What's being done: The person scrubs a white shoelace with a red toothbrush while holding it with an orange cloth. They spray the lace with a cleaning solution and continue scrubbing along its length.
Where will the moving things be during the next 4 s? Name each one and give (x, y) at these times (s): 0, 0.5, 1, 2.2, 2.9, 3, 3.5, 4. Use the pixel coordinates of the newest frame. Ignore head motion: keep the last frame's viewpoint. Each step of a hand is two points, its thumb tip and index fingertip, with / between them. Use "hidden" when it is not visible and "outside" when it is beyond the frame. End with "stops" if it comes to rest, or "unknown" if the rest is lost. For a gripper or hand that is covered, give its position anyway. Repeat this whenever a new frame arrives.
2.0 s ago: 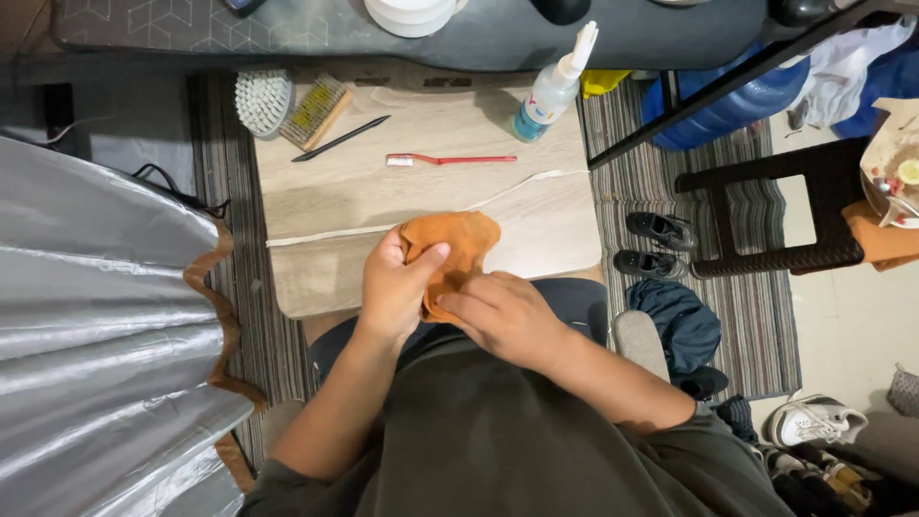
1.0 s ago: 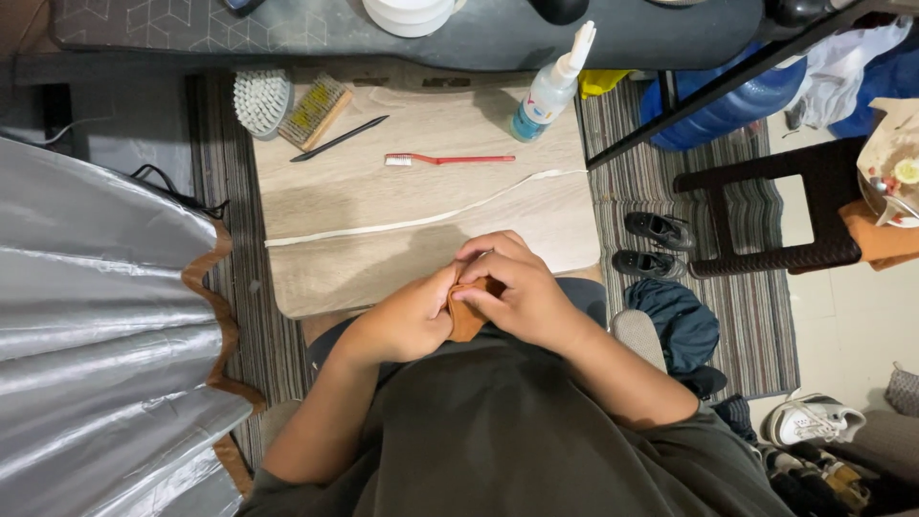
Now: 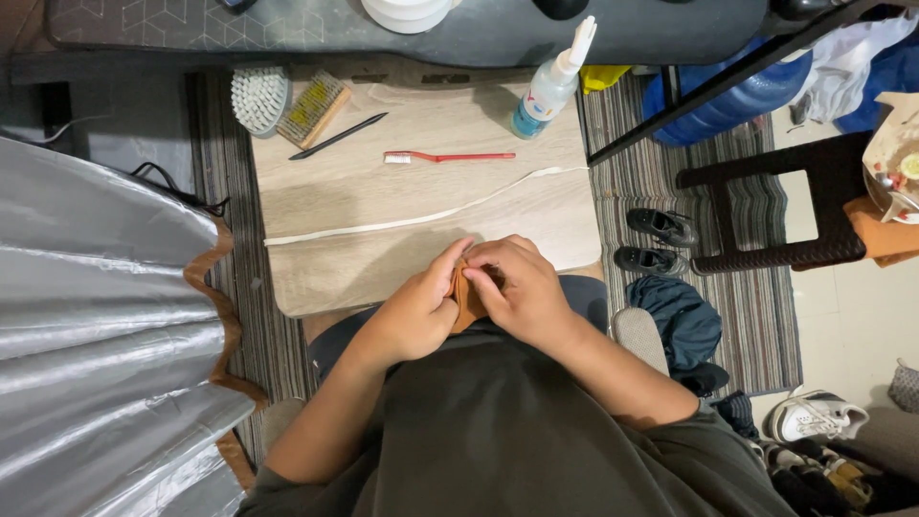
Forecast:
left hand: (448, 307)/(468, 238) (445, 275)/(461, 239) (455, 262)/(466, 264) (466, 279)/(470, 270) (470, 270)/(473, 262) (472, 271)/(475, 262) (497, 311)/(482, 276) (471, 289)/(474, 274)
right hand: (464, 270)/(467, 264) (466, 266)/(464, 262) (470, 259)/(468, 259) (476, 268)/(469, 275) (476, 260)/(472, 264) (477, 261)/(473, 265) (487, 257)/(481, 260) (489, 249)/(475, 242)

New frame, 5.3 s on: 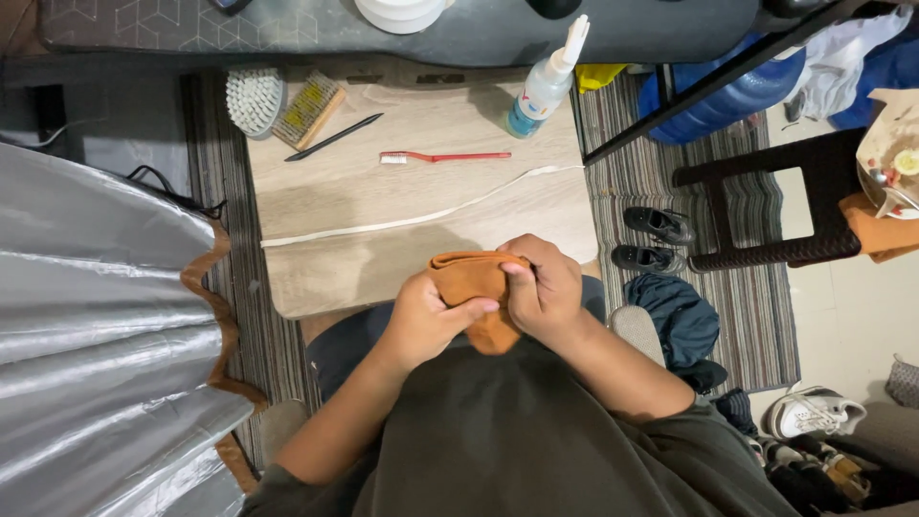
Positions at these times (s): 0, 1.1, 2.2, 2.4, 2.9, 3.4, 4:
orange cloth: (477, 290) (471, 282) (459, 254) (457, 246) (465, 244) (453, 256) (461, 276)
left hand: (497, 298)/(488, 272) (432, 239)/(441, 279) (444, 268)/(408, 215) (446, 275)/(430, 233) (453, 274)/(439, 241) (467, 306)/(435, 228) (479, 289)/(459, 258)
right hand: (508, 255)/(501, 247) (495, 252)/(508, 226) (485, 255)/(490, 247) (485, 256)/(489, 248) (485, 254)/(489, 247) (471, 286)/(454, 278) (478, 293)/(474, 248)

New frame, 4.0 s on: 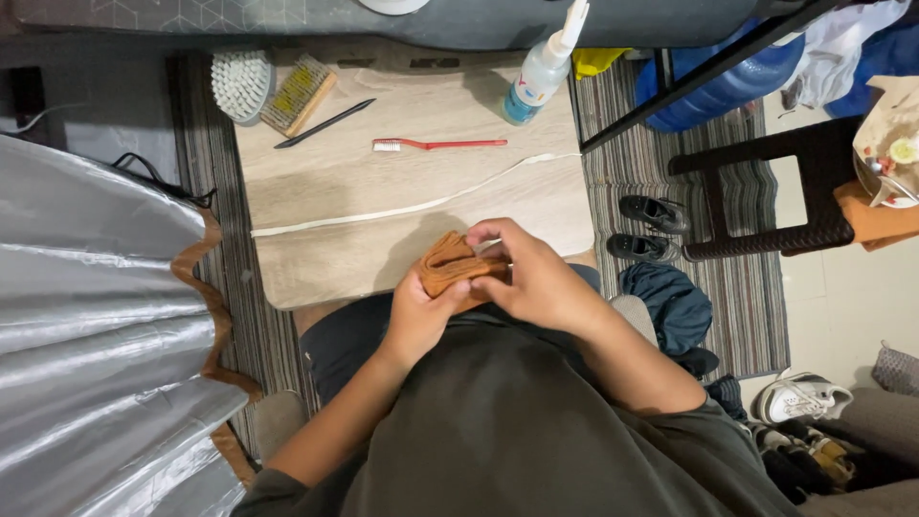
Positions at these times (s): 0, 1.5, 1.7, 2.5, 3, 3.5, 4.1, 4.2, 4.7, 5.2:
orange cloth: (457, 267) (457, 276) (452, 272) (465, 282) (466, 266) (432, 265) (393, 213) (395, 211) (388, 209) (386, 209)
white shoelace: (422, 207) (422, 207) (422, 207) (422, 207) (422, 207) (422, 207) (422, 207) (422, 207) (422, 207) (452, 201)
left hand: (475, 280)/(455, 249) (442, 262)/(462, 252) (428, 250)/(447, 252) (460, 260)/(452, 250) (467, 269)/(454, 233) (409, 246)/(398, 231) (375, 210)/(346, 180) (388, 210)/(358, 175) (432, 233)/(413, 192) (419, 233)/(410, 194)
right hand: (474, 285)/(470, 239) (483, 231)/(466, 235) (480, 240)/(461, 228) (478, 234)/(471, 246) (490, 220)/(483, 235) (460, 272)/(469, 285) (463, 235)/(464, 197) (462, 235)/(464, 195) (464, 242)/(472, 199) (452, 238)/(463, 196)

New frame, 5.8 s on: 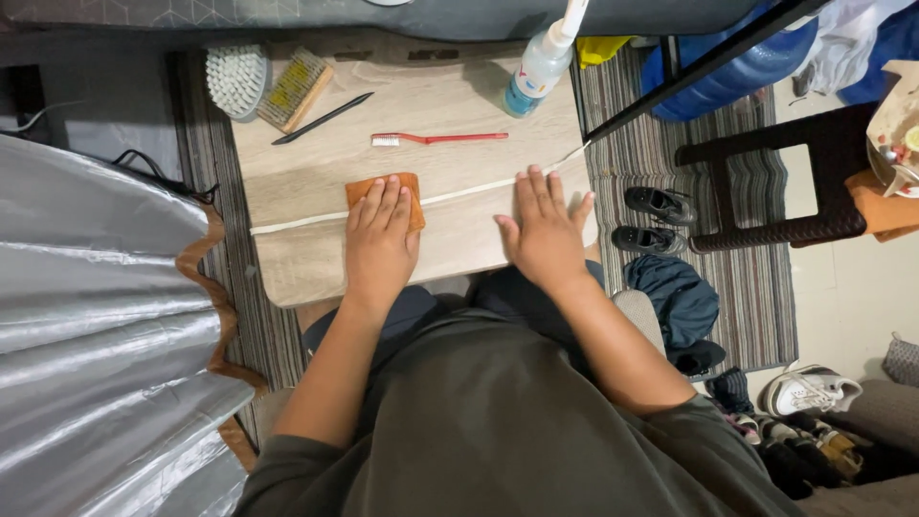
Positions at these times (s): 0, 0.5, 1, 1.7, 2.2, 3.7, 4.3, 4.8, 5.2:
orange cloth: (385, 204) (382, 202) (324, 197) (351, 214) (372, 215) stops
left hand: (412, 224)/(408, 189) (400, 228)/(397, 187) (334, 210)/(306, 182) (382, 240)/(371, 199) (398, 239)/(390, 201) stops
right hand: (499, 213)/(521, 177) (448, 239)/(457, 189) (468, 233)/(479, 188) (440, 242)/(449, 195) (413, 247)/(409, 200) (525, 190)/(530, 211) (486, 218)/(486, 195) (519, 207)/(516, 193) (453, 233)/(461, 202)

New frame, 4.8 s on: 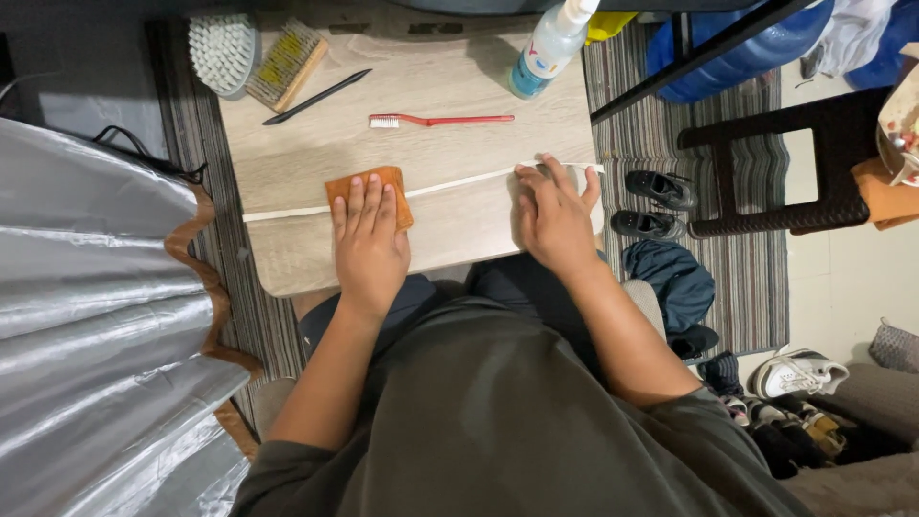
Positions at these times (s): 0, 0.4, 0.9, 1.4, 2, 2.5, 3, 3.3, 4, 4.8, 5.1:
orange cloth: (368, 200) (368, 200) (369, 200) (367, 200) (366, 201) (349, 210) (350, 211) (351, 211) (337, 204) (376, 201) (384, 196)
left hand: (395, 227)/(389, 187) (396, 226)/(389, 184) (393, 227)/(389, 187) (396, 226)/(388, 185) (394, 228)/(387, 187) (376, 235)/(369, 196) (374, 235)/(371, 197) (375, 234)/(370, 198) (352, 224)/(333, 194) (394, 211)/(398, 185) (404, 207)/(409, 180)
right hand: (525, 196)/(523, 181) (456, 223)/(465, 190) (517, 196)/(522, 174) (547, 176)/(571, 169) (476, 202)/(481, 167) (460, 235)/(464, 191) (494, 238)/(515, 184) (505, 237)/(526, 184) (505, 237)/(525, 186) (519, 223)/(540, 172) (520, 222)/(541, 171)

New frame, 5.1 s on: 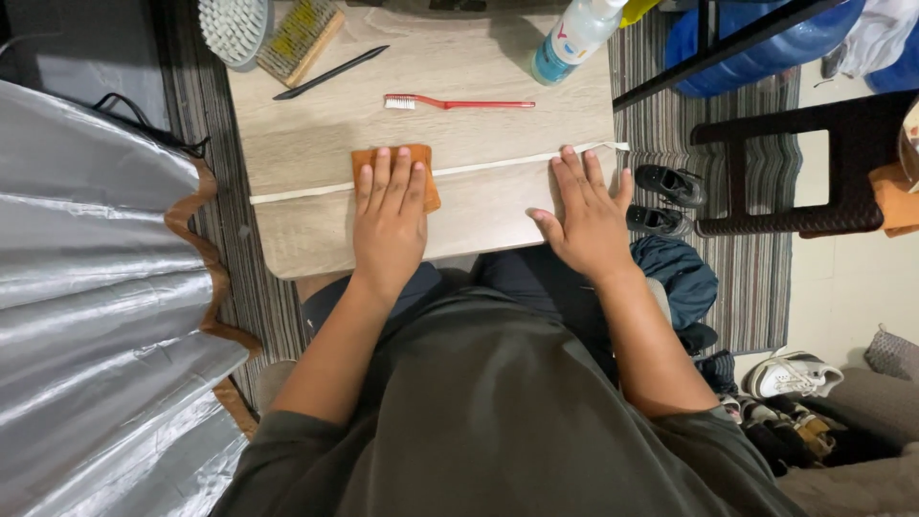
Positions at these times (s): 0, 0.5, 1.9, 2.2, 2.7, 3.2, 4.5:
orange cloth: (395, 180) (395, 183) (376, 180) (429, 184) (425, 189) (443, 177) (423, 195)
white shoelace: (441, 171) (440, 174) (447, 187) (476, 172) stops
left hand: (415, 192)/(422, 164) (447, 212)/(418, 170) (382, 199)/(383, 171) (450, 215)/(454, 181) (444, 214)/(450, 180) (462, 197)/(468, 166) (447, 215)/(439, 167)
right hand: (534, 213)/(558, 160) (483, 221)/(498, 165) (443, 248)/(457, 187) (447, 245)/(464, 189) (478, 225)/(500, 185) (478, 226)/(501, 185) (566, 23)/outside

